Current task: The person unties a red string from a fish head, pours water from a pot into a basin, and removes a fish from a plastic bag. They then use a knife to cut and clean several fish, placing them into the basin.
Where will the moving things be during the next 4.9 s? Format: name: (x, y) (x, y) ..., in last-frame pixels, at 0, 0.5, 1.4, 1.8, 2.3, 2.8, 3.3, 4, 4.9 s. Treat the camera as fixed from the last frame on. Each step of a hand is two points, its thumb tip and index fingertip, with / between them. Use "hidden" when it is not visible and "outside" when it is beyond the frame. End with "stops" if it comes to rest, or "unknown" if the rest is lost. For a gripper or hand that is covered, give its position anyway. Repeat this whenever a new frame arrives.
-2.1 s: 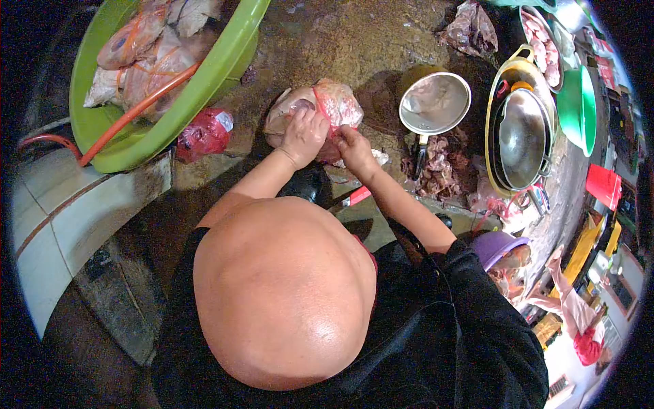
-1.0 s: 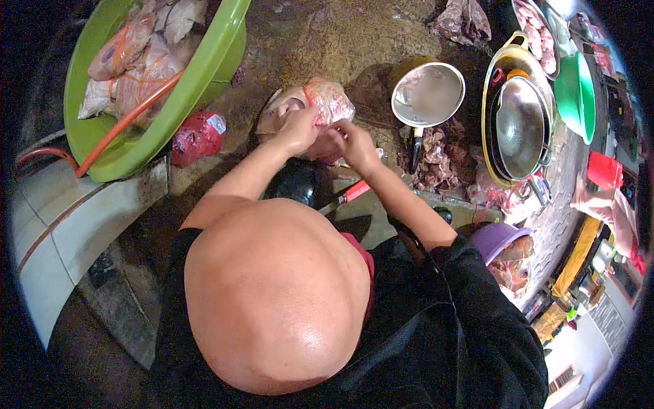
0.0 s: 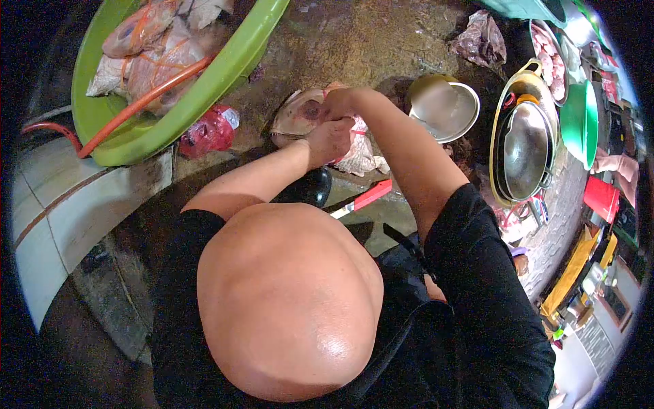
large fish head: (319, 127) (316, 126) (328, 125) (334, 126) (325, 128) (323, 130) (325, 130) (326, 125) (327, 121)
red plastic string: (355, 130) (358, 132) (335, 125) (341, 127) (333, 125) (333, 120) (332, 121) (335, 129) (333, 131)
left hand: (337, 143)/(335, 135) (336, 147)/(335, 139) (333, 130)/(333, 128) (335, 129)/(333, 128) (333, 133)/(337, 122) (334, 142)/(335, 138) (330, 143)/(332, 140) (334, 130)/(331, 133) (331, 123)/(331, 126)
right hand: (324, 124)/(323, 117) (322, 122)/(323, 115) (378, 179)/(381, 174) (385, 197)/(383, 197) (332, 120)/(339, 123) (321, 101)/(322, 100) (323, 92)/(323, 98) (363, 135)/(365, 118) (346, 140)/(346, 134)

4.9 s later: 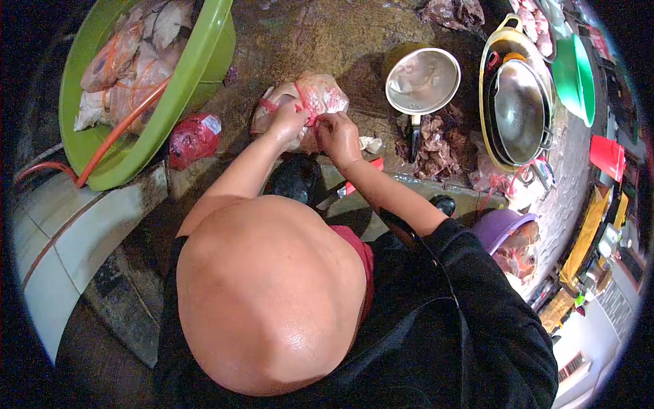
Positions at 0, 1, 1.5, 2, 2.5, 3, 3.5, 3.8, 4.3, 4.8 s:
left hand: (308, 112)/(309, 114) (310, 106)/(310, 109) (307, 107)/(306, 107) (308, 106)/(306, 107) (306, 104)/(307, 103) (305, 105)/(304, 103) (304, 105)/(304, 104) (302, 104)/(301, 105) (300, 103)/(302, 100) (302, 100)/(304, 99)
right hand: (323, 125)/(323, 119) (319, 121)/(323, 114) (317, 116)/(322, 118) (316, 125)/(316, 130) (320, 128)/(323, 121) (327, 130)/(335, 128) (340, 145)/(337, 139) (342, 151)/(337, 142) (344, 155)/(333, 148) (340, 155)/(331, 146)

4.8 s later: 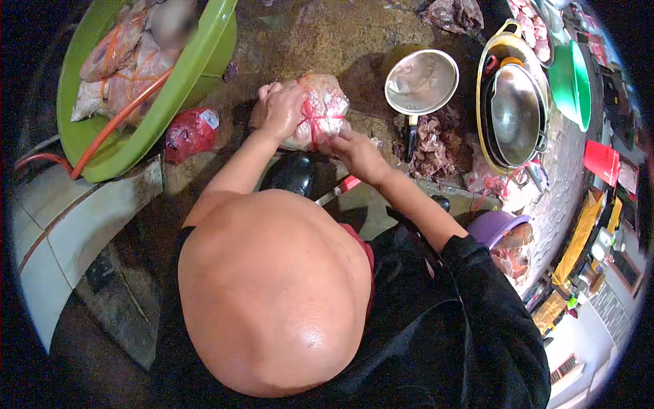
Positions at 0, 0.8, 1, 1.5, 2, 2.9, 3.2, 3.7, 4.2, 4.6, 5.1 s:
left hand: (302, 97)/(304, 96) (309, 98)/(311, 94) (312, 103)/(315, 96) (310, 111)/(308, 110) (310, 112)/(308, 112) (311, 111)/(310, 109) (311, 112)/(308, 114) (308, 110)/(307, 109) (286, 95)/(283, 92) (306, 89)/(301, 86) (293, 88)/(286, 86)
right hand: (338, 152)/(329, 143) (318, 110)/(314, 107) (313, 109)/(311, 111) (314, 106)/(314, 107) (320, 112)/(326, 93) (318, 110)/(326, 89) (318, 114)/(324, 97) (313, 117)/(318, 114) (325, 123)/(331, 121) (327, 124)/(327, 118) (316, 127)/(322, 126)

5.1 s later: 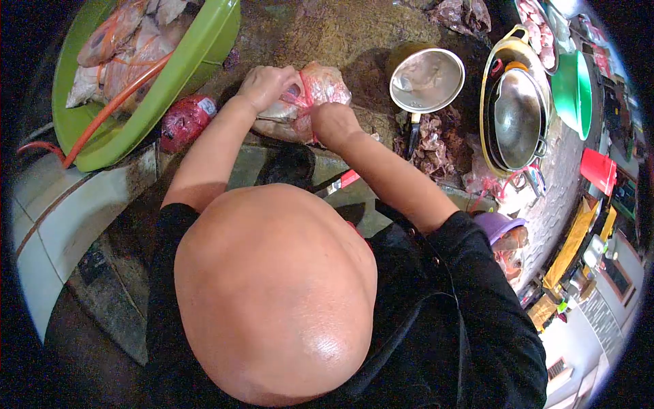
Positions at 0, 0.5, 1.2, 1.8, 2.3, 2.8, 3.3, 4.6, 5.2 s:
left hand: (296, 79)/(289, 76) (286, 67)/(280, 56) (311, 96)/(305, 98) (311, 95)/(305, 94) (308, 94)/(302, 94) (312, 105)/(314, 102) (313, 104)/(313, 94) (309, 107)/(311, 93) (311, 106)/(311, 100)
right hand: (318, 120)/(323, 119) (329, 122)/(330, 118) (324, 106)/(327, 101) (327, 99)/(324, 100) (317, 109)/(324, 103) (318, 107)/(318, 103) (323, 102)/(327, 96) stops

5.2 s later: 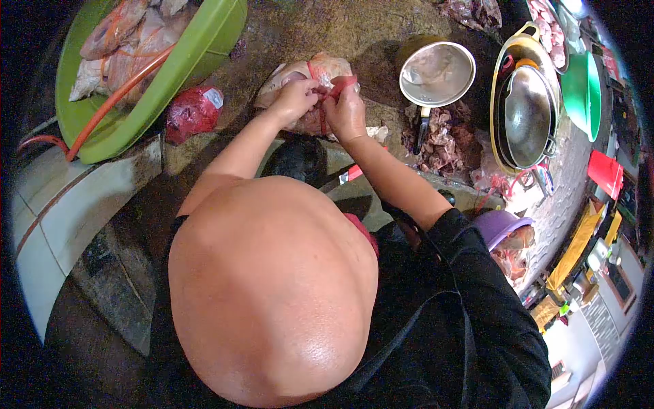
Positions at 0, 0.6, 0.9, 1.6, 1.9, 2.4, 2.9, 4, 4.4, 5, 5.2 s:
red plastic string: (324, 90) (325, 91) (325, 92) (321, 101) (324, 99) (328, 103) (323, 101) stops
left hand: (319, 98)/(320, 92) (320, 100)/(318, 97) (323, 95)/(321, 88) (315, 75)/(310, 79) (319, 79)/(321, 85) (330, 91)/(331, 90) (317, 84)/(318, 86) (318, 91)/(318, 87) (321, 96)/(320, 94) stops
right hand: (331, 96)/(338, 83) (332, 99)/(339, 87) (331, 96)/(334, 92) (341, 129)/(344, 126) (352, 95)/(340, 94) (335, 106)/(333, 106) (344, 106)/(345, 95) (321, 96)/(325, 94) (326, 90)/(329, 88) (331, 96)/(331, 91) (327, 98)/(330, 96)

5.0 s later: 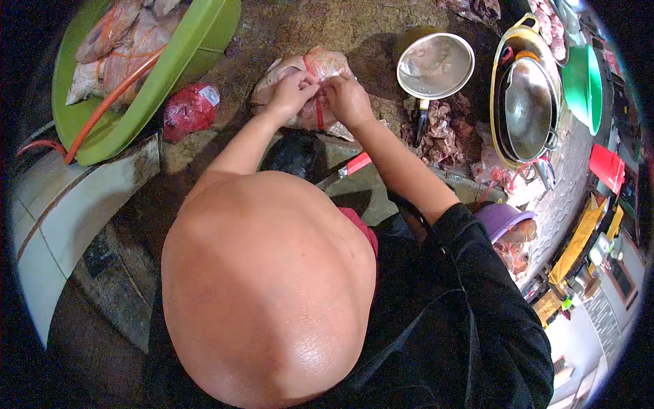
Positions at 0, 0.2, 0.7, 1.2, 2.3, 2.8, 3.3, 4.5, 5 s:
metal saucepan with black handle: (435, 65) (435, 65) (435, 65) (435, 65) (435, 65) (435, 65) (432, 65) (159, 0) outside
left hand: (318, 89)/(319, 88) (317, 89)/(315, 88) (319, 88)/(315, 91) (291, 76)/(292, 72) (289, 74)/(295, 61) (184, 61)/(162, 30) (184, 67)/(164, 39) (176, 74)/(170, 42) (172, 57)/(179, 38)
right hand: (328, 90)/(327, 85) (324, 91)/(327, 90) (320, 99)/(326, 96) (325, 100)/(333, 101) (344, 114)/(343, 103) (388, 126)/(392, 124) (416, 115)/(436, 106) outside outside

